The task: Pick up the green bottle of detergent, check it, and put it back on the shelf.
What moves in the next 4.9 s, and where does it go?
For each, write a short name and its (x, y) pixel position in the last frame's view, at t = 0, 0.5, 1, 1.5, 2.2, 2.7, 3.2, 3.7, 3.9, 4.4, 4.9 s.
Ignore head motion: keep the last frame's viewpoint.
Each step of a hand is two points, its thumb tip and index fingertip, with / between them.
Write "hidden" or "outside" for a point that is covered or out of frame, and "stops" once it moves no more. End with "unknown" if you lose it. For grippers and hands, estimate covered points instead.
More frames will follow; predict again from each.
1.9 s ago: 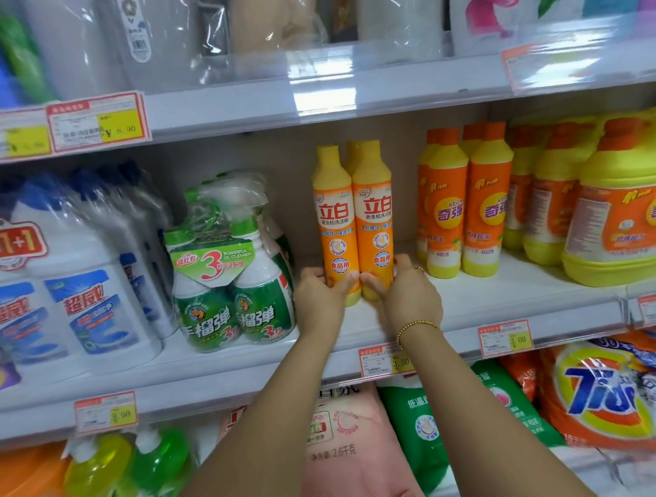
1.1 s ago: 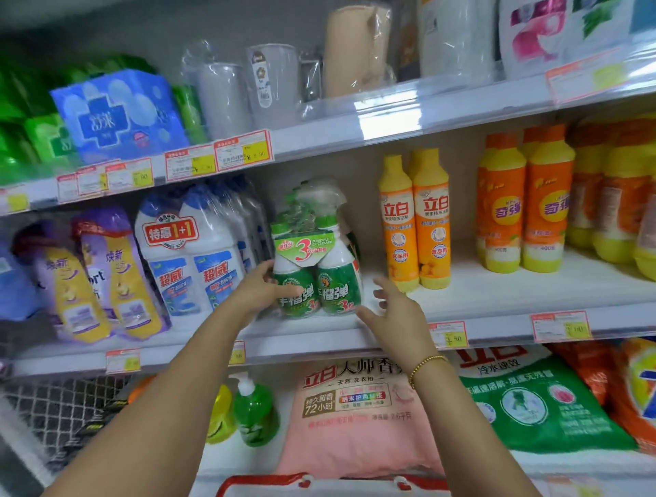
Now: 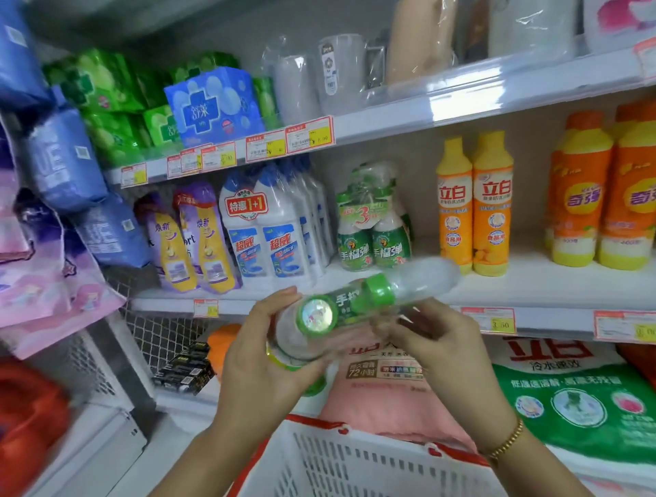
green spray cleaner twin pack: (348, 310) (292, 270) (296, 247) (341, 240) (286, 277) (341, 283) (432, 283) outside outside outside outside
left hand: (342, 361)/(309, 296) (318, 313)/(276, 272) (321, 290)/(297, 262) (306, 282)/(289, 251) (303, 295)/(283, 277) (292, 289)/(300, 291) (392, 241)/(403, 257) outside outside outside outside
right hand: (377, 334)/(376, 316) (307, 361)/(319, 275) (316, 314)/(312, 285) (356, 283)/(376, 243) (288, 364)/(316, 276) (391, 341)/(362, 322) (553, 254)/(462, 301) outside outside outside outside

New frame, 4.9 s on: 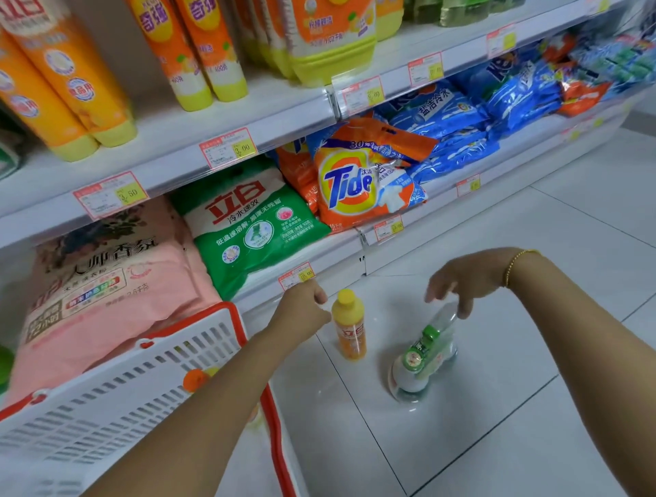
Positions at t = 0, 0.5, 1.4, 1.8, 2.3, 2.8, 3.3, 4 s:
orange detergent bottle with yellow cap: (350, 326) (345, 322) outside outside outside outside stops
left hand: (327, 313)/(326, 302) (300, 320)/(297, 304) (50, 100)/outside (54, 109)/outside (47, 115)/(7, 98) outside outside outside
right hand: (460, 317)/(426, 303) (339, 320)/(334, 298) (127, 136)/(133, 116) (111, 141)/(140, 154) (82, 141)/(100, 144) outside outside outside

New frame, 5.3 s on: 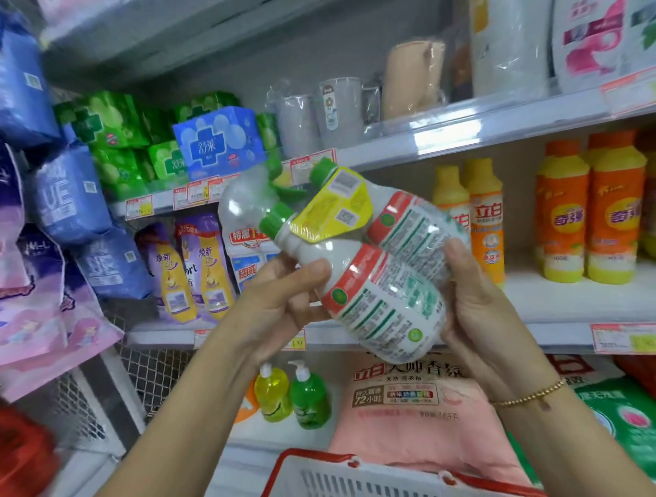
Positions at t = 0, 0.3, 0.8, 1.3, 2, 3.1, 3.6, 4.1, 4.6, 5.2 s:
green spray cleaner twin pack: (359, 256) (350, 274) (390, 272) (357, 341) outside outside hidden hidden hidden hidden
green spray cleaner twin pack: (378, 237) (378, 237) (378, 237) (378, 237) (378, 237) (378, 237) (378, 237) (374, 234) (376, 239) (346, 275)
left hand: (337, 278)/(342, 255) (347, 274)/(347, 268) (355, 293)/(336, 250) (316, 291)/(328, 310) outside outside (420, 288)/(416, 279) (365, 241)/(344, 236) (379, 260)/(369, 243) (329, 292)/(310, 252)
right hand: (446, 239)/(410, 223) (382, 293)/(398, 238) (395, 324)/(417, 266) (406, 326)/(390, 335) outside outside (478, 276)/(476, 283) (404, 290)/(418, 311) (398, 287)/(412, 268) (380, 283)/(393, 235)

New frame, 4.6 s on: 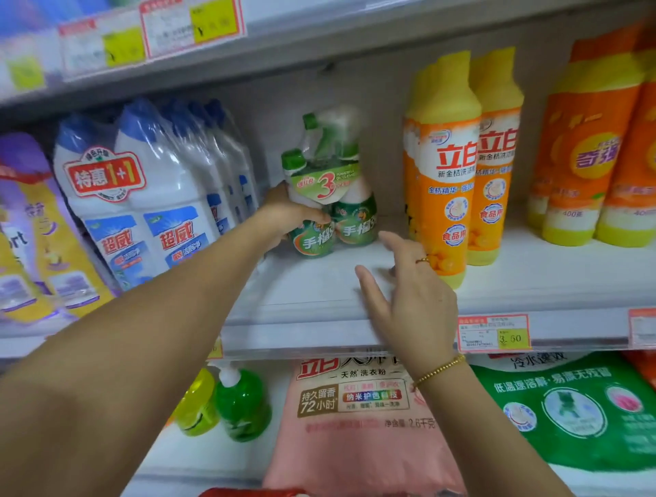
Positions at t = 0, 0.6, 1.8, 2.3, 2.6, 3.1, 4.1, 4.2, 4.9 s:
green spray cleaner twin pack: (328, 190) (272, 254) (231, 249) (251, 266) (220, 290) (291, 291) (283, 185) (291, 172) (326, 189)
left hand: (332, 220)/(318, 195) (231, 295)/(184, 210) unknown
right hand: (363, 263)/(382, 232) (339, 275)/(366, 170) (214, 408)/(173, 329) (446, 301)/(322, 244) (374, 275)/(336, 255) (275, 480)/(299, 356) (445, 288)/(397, 208) (420, 262)/(406, 207) (354, 276)/(386, 301)

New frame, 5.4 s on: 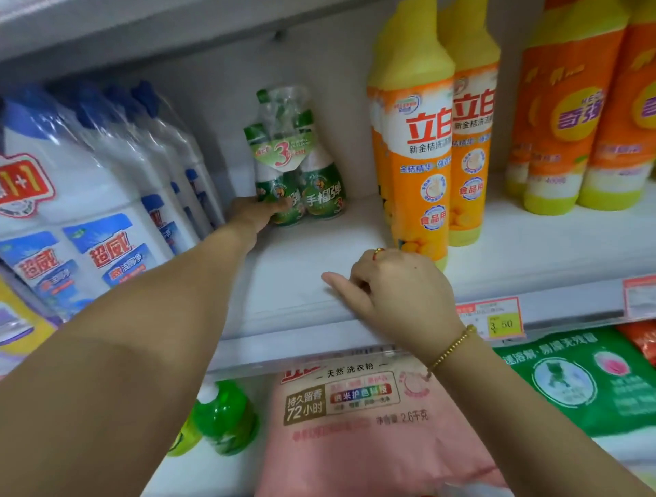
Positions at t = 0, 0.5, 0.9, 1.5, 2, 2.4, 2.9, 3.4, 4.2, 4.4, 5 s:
green spray cleaner twin pack: hidden hidden outside outside hidden (218, 156) (278, 183) (275, 171) hidden hidden (263, 157)
left hand: (297, 199)/(275, 204) (651, 484)/outside outside outside (569, 362)/(436, 207) (283, 251)/(237, 184) (289, 219)/(263, 192) (288, 214)/(274, 214) outside outside outside
right hand: (330, 271)/(364, 297) (592, 398)/(587, 389) outside outside unknown

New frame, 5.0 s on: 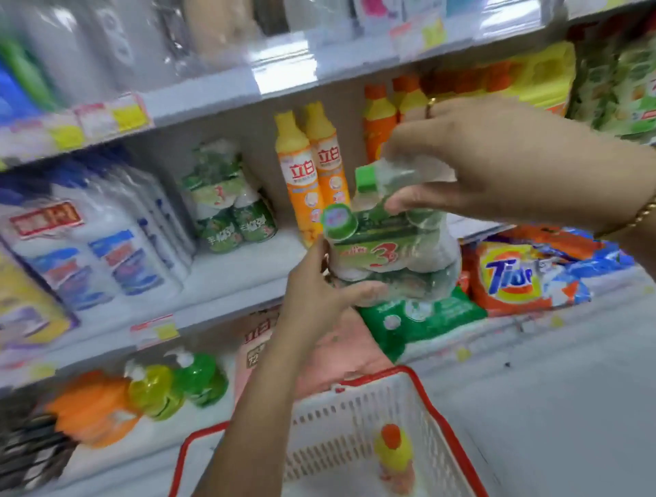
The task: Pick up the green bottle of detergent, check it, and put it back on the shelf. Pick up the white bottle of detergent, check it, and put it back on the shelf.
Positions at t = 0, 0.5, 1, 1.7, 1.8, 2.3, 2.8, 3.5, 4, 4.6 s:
green spray cleaner twin pack: (392, 244) (225, 209) (241, 208) (231, 212) (228, 211) (236, 212) stops
white cleaner twin pack with blue caps: (82, 251) (82, 251) (82, 251) (82, 251) (82, 251) (94, 240) (82, 256) (36, 284) (70, 340) outside
left hand: (387, 287)/(358, 239) (235, 242)/(211, 211) (241, 232)/(223, 214) (228, 235)/(209, 222) (216, 240)/(200, 228) (89, 272)/(50, 259) (83, 285)/(46, 272) outside (40, 384)/outside outside
right hand: (387, 201)/(385, 156) (250, 175)/(245, 136) (258, 243)/(283, 211) (251, 248)/(271, 225) (250, 244)/(272, 223) (105, 255)/(131, 226) (108, 284)/(104, 236) (90, 313)/(82, 268) (127, 340)/(104, 272) (40, 387)/outside

